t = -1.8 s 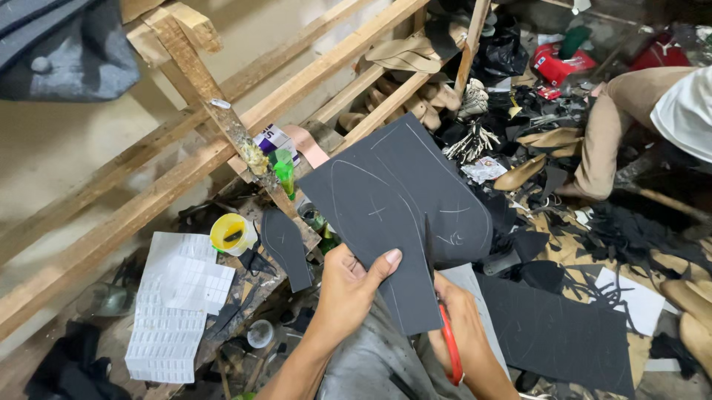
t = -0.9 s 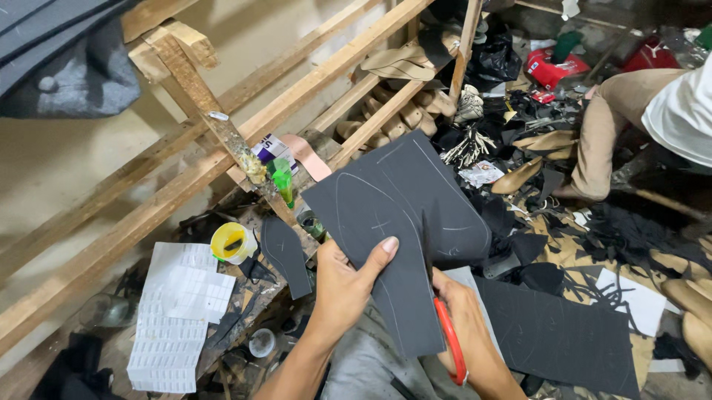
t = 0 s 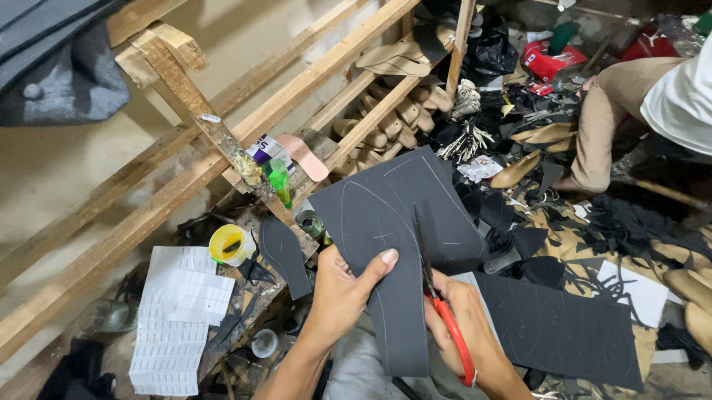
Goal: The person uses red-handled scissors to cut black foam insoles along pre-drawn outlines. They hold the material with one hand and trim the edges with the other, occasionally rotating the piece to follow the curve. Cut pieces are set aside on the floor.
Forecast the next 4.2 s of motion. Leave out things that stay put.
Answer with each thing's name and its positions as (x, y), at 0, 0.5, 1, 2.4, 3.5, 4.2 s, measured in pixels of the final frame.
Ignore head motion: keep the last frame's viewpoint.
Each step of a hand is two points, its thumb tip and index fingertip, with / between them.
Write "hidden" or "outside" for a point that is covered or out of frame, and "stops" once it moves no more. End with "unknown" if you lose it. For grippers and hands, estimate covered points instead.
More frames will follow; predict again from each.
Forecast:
red-handled scissors: (434, 296) (469, 307) (515, 320) (478, 315) (486, 325) (487, 320)
black foam insole marked with a cross: (387, 258) (418, 271) (455, 283) (421, 307) (425, 336) (418, 346)
black foam piece marked with a cross and scribble: (449, 224) (487, 229) (532, 234) (491, 252) (500, 267) hidden
left hand: (391, 255)/(393, 246) (426, 267)/(425, 259) (465, 276)/(460, 265) (419, 240)/(423, 232) (442, 272)/(447, 263) (449, 285)/(450, 280)
right hand: (430, 305)/(413, 291) (453, 308)/(444, 302) (489, 315)/(480, 315) (455, 312)/(452, 313) (467, 324)/(456, 318) (471, 323)/(456, 301)

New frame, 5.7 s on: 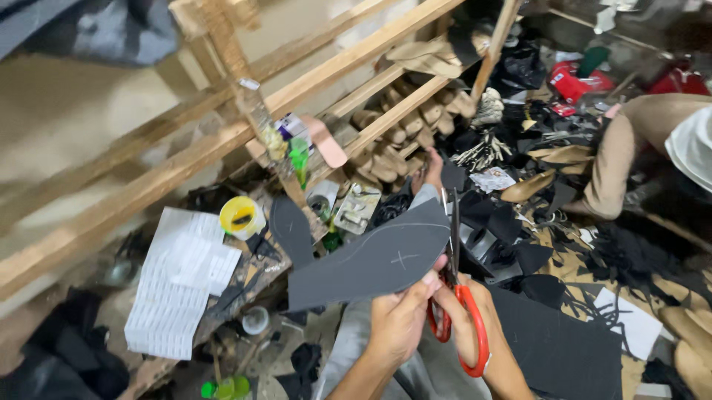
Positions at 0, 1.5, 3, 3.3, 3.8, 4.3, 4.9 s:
red-handled scissors: (456, 287) (424, 298) (430, 327) (426, 332) (427, 337) (430, 342) (434, 340)
black foam insole marked with a cross: (376, 264) (330, 245) (351, 239) (350, 240) (354, 248) (356, 243) (368, 252)
left hand: (428, 282)/(424, 257) (382, 251)/(378, 241) (397, 265)/(390, 255) (397, 271)/(390, 260) (396, 280)/(390, 269) (400, 282)/(397, 270) (399, 279)/(398, 270)
right hand: (438, 282)/(440, 306) (401, 292)/(410, 317) (408, 323)/(424, 348) (404, 326)/(415, 341) (406, 333)/(419, 351) (411, 337)/(422, 358) (416, 337)/(421, 355)

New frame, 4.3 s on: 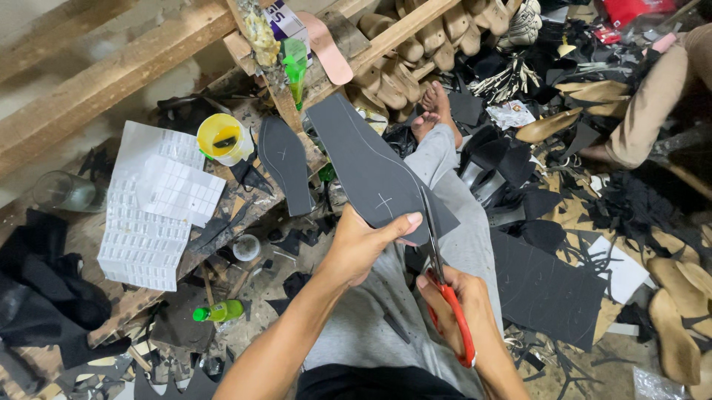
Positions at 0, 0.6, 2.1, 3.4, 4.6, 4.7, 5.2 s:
red-handled scissors: (441, 283) (445, 282) (449, 269) (448, 271) (460, 286) (464, 295) (470, 314)
black foam insole marked with a cross: (368, 171) (382, 182) (408, 189) (416, 212) (426, 241) (426, 244) (433, 265)
left hand: (417, 220)/(414, 205) (417, 216)/(415, 206) (427, 224)/(427, 217) (419, 209)/(423, 202) (425, 216)/(433, 213) (419, 214)/(427, 211) (424, 219)/(430, 216)
right hand: (421, 277)/(430, 298) (426, 277)/(429, 295) (431, 272)/(432, 271) (427, 275)/(432, 286) (441, 273)/(433, 272) (443, 281)/(435, 275) (429, 274)/(428, 272)

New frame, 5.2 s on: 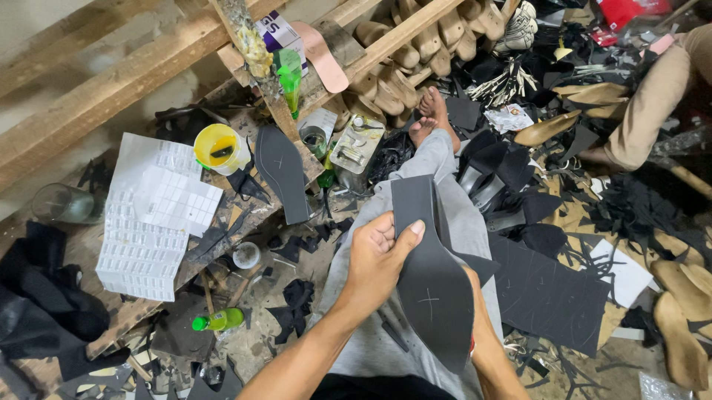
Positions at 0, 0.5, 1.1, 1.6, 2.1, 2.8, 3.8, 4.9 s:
red-handled scissors: (467, 322) (437, 245) (467, 269) (475, 252) (482, 251) (464, 253) (436, 252) (426, 271)
black foam insole marked with a cross: (428, 273) (430, 299) (419, 219) (424, 233) (427, 227) (403, 232) (369, 244) (338, 228)
trimmed black foam insole: (283, 172) (283, 172) (283, 172) (283, 172) (283, 172) (283, 167) (374, 242) (350, 227)
left hand: (418, 227)/(425, 224) (416, 225)/(424, 218) (367, 242)/(358, 233) (415, 355)/(400, 340) (300, 282)/(263, 261) (299, 173)/(250, 151) (373, 226)/(375, 198) (336, 207)/(358, 192)
right hand: (426, 282)/(425, 280) (423, 275)/(420, 284) (433, 293)/(428, 294) (431, 260)/(432, 239) (443, 258)/(443, 254) (424, 263)/(432, 249) (399, 262)/(406, 253) (394, 280)/(406, 274)

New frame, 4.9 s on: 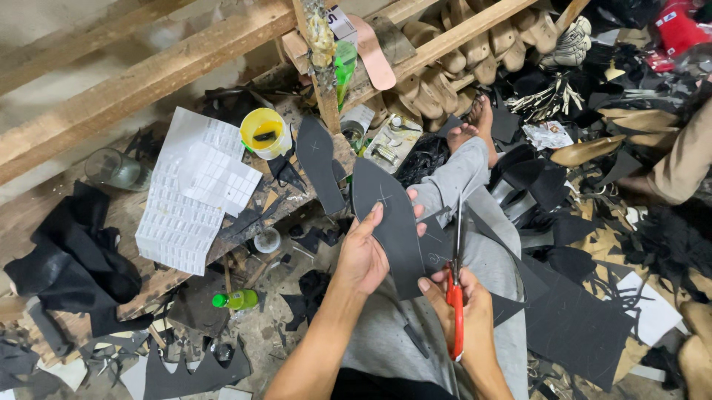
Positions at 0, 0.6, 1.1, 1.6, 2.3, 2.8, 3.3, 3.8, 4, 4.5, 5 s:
red-handled scissors: (456, 280) (463, 280) (504, 279) (528, 294) (519, 275) (439, 283) (438, 281) (437, 287) (446, 282) stops
black foam insole marked with a cross: (392, 227) (397, 225) (322, 167) (336, 160) stops
black foam piece marked with a cross and scribble: (436, 249) (436, 249) (436, 249) (446, 272) (417, 245) (374, 218) (380, 220) (379, 217) (385, 224) (391, 198) (452, 162)
left hand: (378, 205)/(399, 193) (357, 197)/(402, 186) (322, 172)/(279, 153) (416, 253)/(400, 230) (449, 263)/(447, 234) (416, 223)/(398, 192) (423, 228)/(404, 198) (422, 230)/(405, 199) (431, 243)/(415, 211) (426, 227)/(409, 199) (427, 222)/(422, 181)
right hand: (422, 285)/(435, 281) (429, 288)/(435, 279) (469, 282)/(470, 284) (511, 301)/(535, 307) (488, 279)/(489, 283) (421, 305)/(422, 300) (419, 294)/(422, 284) (422, 290)/(423, 303) (431, 281)/(430, 301) (433, 293)/(434, 312) (426, 293)/(431, 296)

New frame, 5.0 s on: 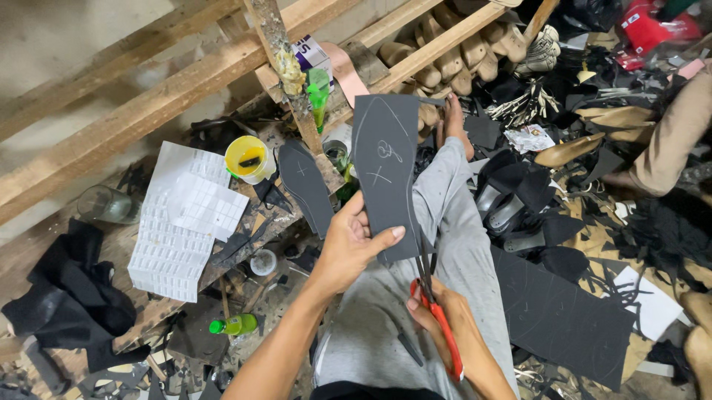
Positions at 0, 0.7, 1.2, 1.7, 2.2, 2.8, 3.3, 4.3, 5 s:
red-handled scissors: (428, 293) (428, 295) (429, 291) (429, 295) (435, 298) (437, 308) (443, 329) (438, 295) (436, 288)
black foam piece marked with a cross and scribble: (386, 176) (388, 178) (396, 192) (394, 201) (398, 214) (391, 222) (401, 235) (397, 256) (400, 271)
left hand: (401, 232)/(394, 192) (402, 236)/(396, 199) (407, 248)/(402, 210) (410, 254)/(401, 210) (404, 242)/(400, 214) (393, 233)/(390, 214) (407, 246)/(403, 229) (399, 238)/(395, 225) (407, 254)/(404, 239)
right hand: (408, 301)/(415, 303) (411, 297)/(419, 314) (411, 294)/(418, 308) (414, 298)/(417, 311) (418, 299)/(425, 292) (420, 303)/(423, 311) (424, 301)/(421, 312) (426, 299)/(412, 288) (422, 289)/(426, 300)

